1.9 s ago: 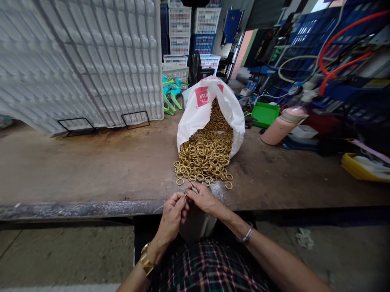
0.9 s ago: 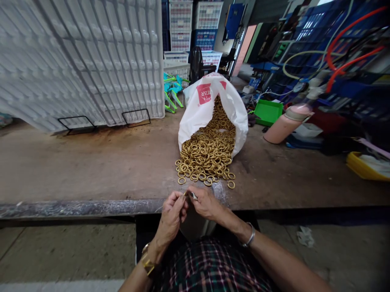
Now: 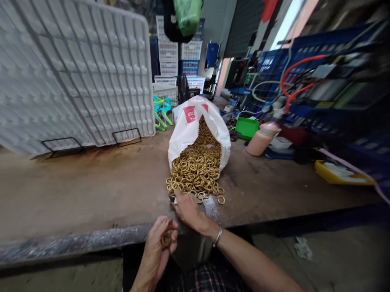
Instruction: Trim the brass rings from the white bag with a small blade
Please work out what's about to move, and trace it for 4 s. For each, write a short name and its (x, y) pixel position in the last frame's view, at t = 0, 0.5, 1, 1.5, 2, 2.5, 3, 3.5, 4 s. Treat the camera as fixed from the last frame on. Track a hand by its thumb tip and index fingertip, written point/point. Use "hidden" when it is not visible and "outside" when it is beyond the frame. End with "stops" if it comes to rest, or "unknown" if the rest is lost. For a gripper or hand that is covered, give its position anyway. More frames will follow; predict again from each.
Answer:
small trimming blade: (174, 200) (178, 199) (186, 206) (188, 205) (190, 207) (184, 218) (187, 198) (189, 201) (190, 209)
bunch of brass rings: (166, 239) (163, 227) hidden hidden hidden hidden (173, 238) (171, 226) hidden
brass ring: hidden (174, 202) (176, 211) (179, 211) (180, 212) (181, 214) hidden hidden hidden
brass ring: hidden hidden hidden hidden hidden hidden hidden (184, 202) (180, 215)
left hand: (168, 218)/(170, 221) (168, 211)/(165, 213) (179, 210)/(179, 215) (179, 212)/(179, 219) (179, 214)/(178, 222) (180, 215)/(180, 227) (176, 216)/(178, 224) (173, 212)/(171, 215) (180, 212)/(180, 217)
right hand: (176, 203)/(176, 196) (179, 203)/(176, 198) (178, 206)/(180, 210) (181, 206)/(181, 211) (186, 209)/(181, 210) (189, 223)/(182, 220) (191, 202)/(188, 194) (190, 204)/(185, 198) (182, 208)/(182, 213)

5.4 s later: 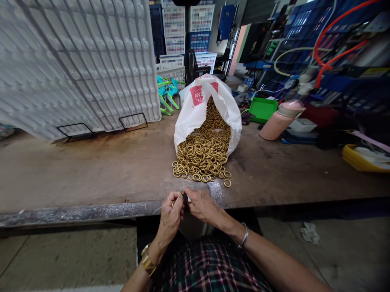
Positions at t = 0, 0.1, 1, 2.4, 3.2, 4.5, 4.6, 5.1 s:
small trimming blade: (186, 199) (187, 199) (197, 179) (196, 190) (197, 186) (188, 198) stops
brass ring: hidden hidden hidden (185, 189) (187, 192) (185, 195) (185, 195) (182, 201)
left hand: (183, 195)/(183, 203) (183, 196)/(182, 204) (176, 197)/(176, 200) (185, 188)/(185, 189) (187, 191)/(187, 198) (183, 196)/(184, 204) (184, 197)/(184, 204) (183, 202)/(184, 210)
right hand: (191, 202)/(185, 199) (191, 203)/(184, 199) (201, 181)/(199, 176) (187, 187)/(189, 197) (189, 186)/(192, 196) (191, 201)/(185, 200) (191, 202)/(185, 201) (190, 197)/(186, 197)

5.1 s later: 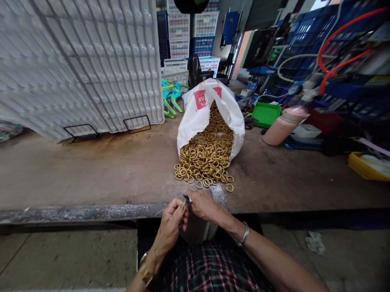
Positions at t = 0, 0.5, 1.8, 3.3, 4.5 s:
small trimming blade: (188, 200) (177, 179) (194, 179) (187, 192) (195, 184)
bunch of brass rings: hidden (169, 216) hidden hidden (179, 208)
left hand: (185, 205)/(186, 213) (172, 201)/(173, 199) (185, 183)/(186, 187) (184, 188)/(183, 195) (182, 193)/(183, 198)
right hand: (192, 200)/(188, 200) (183, 179)/(179, 175) (185, 179)/(189, 189) (192, 195)/(187, 193) (184, 185)/(188, 196)

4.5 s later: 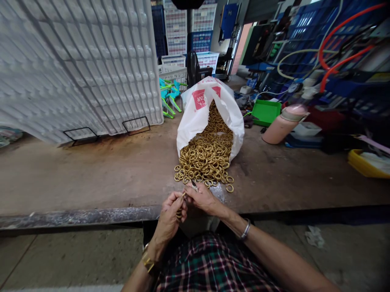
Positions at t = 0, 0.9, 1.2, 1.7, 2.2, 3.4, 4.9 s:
small trimming blade: (195, 187) (190, 192) (185, 178) (182, 174) (193, 181) (194, 187) (235, 188)
bunch of brass rings: (180, 212) (180, 217) (172, 209) (168, 201) (175, 200) (180, 210) (186, 206)
brass ring: hidden hidden hidden hidden (182, 186) (184, 193) hidden
left hand: (183, 196)/(184, 201) (181, 197)/(180, 204) (173, 193)/(174, 200) (171, 190)/(171, 189) (178, 187)/(178, 187) (184, 194)/(185, 199) (191, 193)/(190, 194)
right hand: (184, 188)/(189, 199) (194, 197)/(190, 194) (189, 181)/(185, 174) (185, 175)/(182, 173) (184, 183)/(182, 183) (186, 188)/(186, 194) (231, 188)/(233, 185)

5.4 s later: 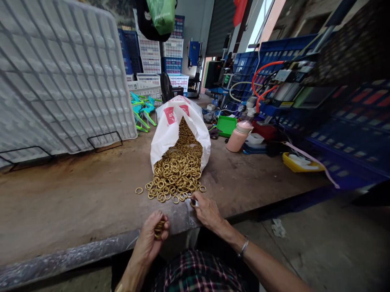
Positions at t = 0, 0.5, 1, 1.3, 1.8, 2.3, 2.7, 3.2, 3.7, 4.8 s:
small trimming blade: (195, 202) (171, 206) (173, 203) (170, 206) (172, 203) (172, 206) (166, 216) (166, 205) (135, 192) (148, 209)
bunch of brass rings: (160, 229) hidden hidden hidden hidden hidden hidden (155, 241) (135, 236) (145, 231)
brass ring: (193, 204) (159, 213) (160, 212) (158, 213) (160, 211) (160, 212) (159, 212) (159, 219) hidden hidden
brass ring: (139, 191) (139, 191) (139, 191) (139, 191) (139, 191) (139, 191) (139, 191) (139, 191) hidden (144, 214)
left hand: (165, 212)/(163, 216) (158, 211)/(160, 217) (160, 211)/(163, 214) (159, 211)/(161, 218) (160, 212)/(163, 217) (159, 213)/(160, 219) (158, 214)/(160, 221) (159, 220)/(162, 230) (137, 221)/(140, 216) (145, 213)/(149, 217)
right hand: (197, 204)/(191, 199) (163, 207)/(163, 210) (164, 206)/(166, 209) (162, 207)/(162, 211) (163, 206)/(163, 211) (167, 208)/(163, 211) (171, 219)/(165, 217) (170, 208)/(164, 205) (139, 193)/(140, 191) (147, 213)/(142, 213)

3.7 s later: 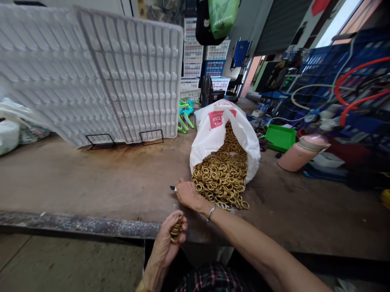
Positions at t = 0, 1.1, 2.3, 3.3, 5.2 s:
small trimming blade: (174, 188) (187, 208) (213, 233) (212, 226) (215, 211)
bunch of brass rings: (176, 230) (183, 229) (202, 272) (198, 253) hidden
brass ring: hidden (183, 211) (203, 242) (202, 230) hidden
left hand: (180, 216)/(181, 213) (186, 212)/(186, 215) (207, 246)/(205, 249) (202, 233)/(203, 237) unknown
right hand: (177, 189)/(177, 188) (186, 211)/(181, 210) (203, 234)/(204, 241) (205, 223)/(200, 228) (217, 213)/(212, 207)

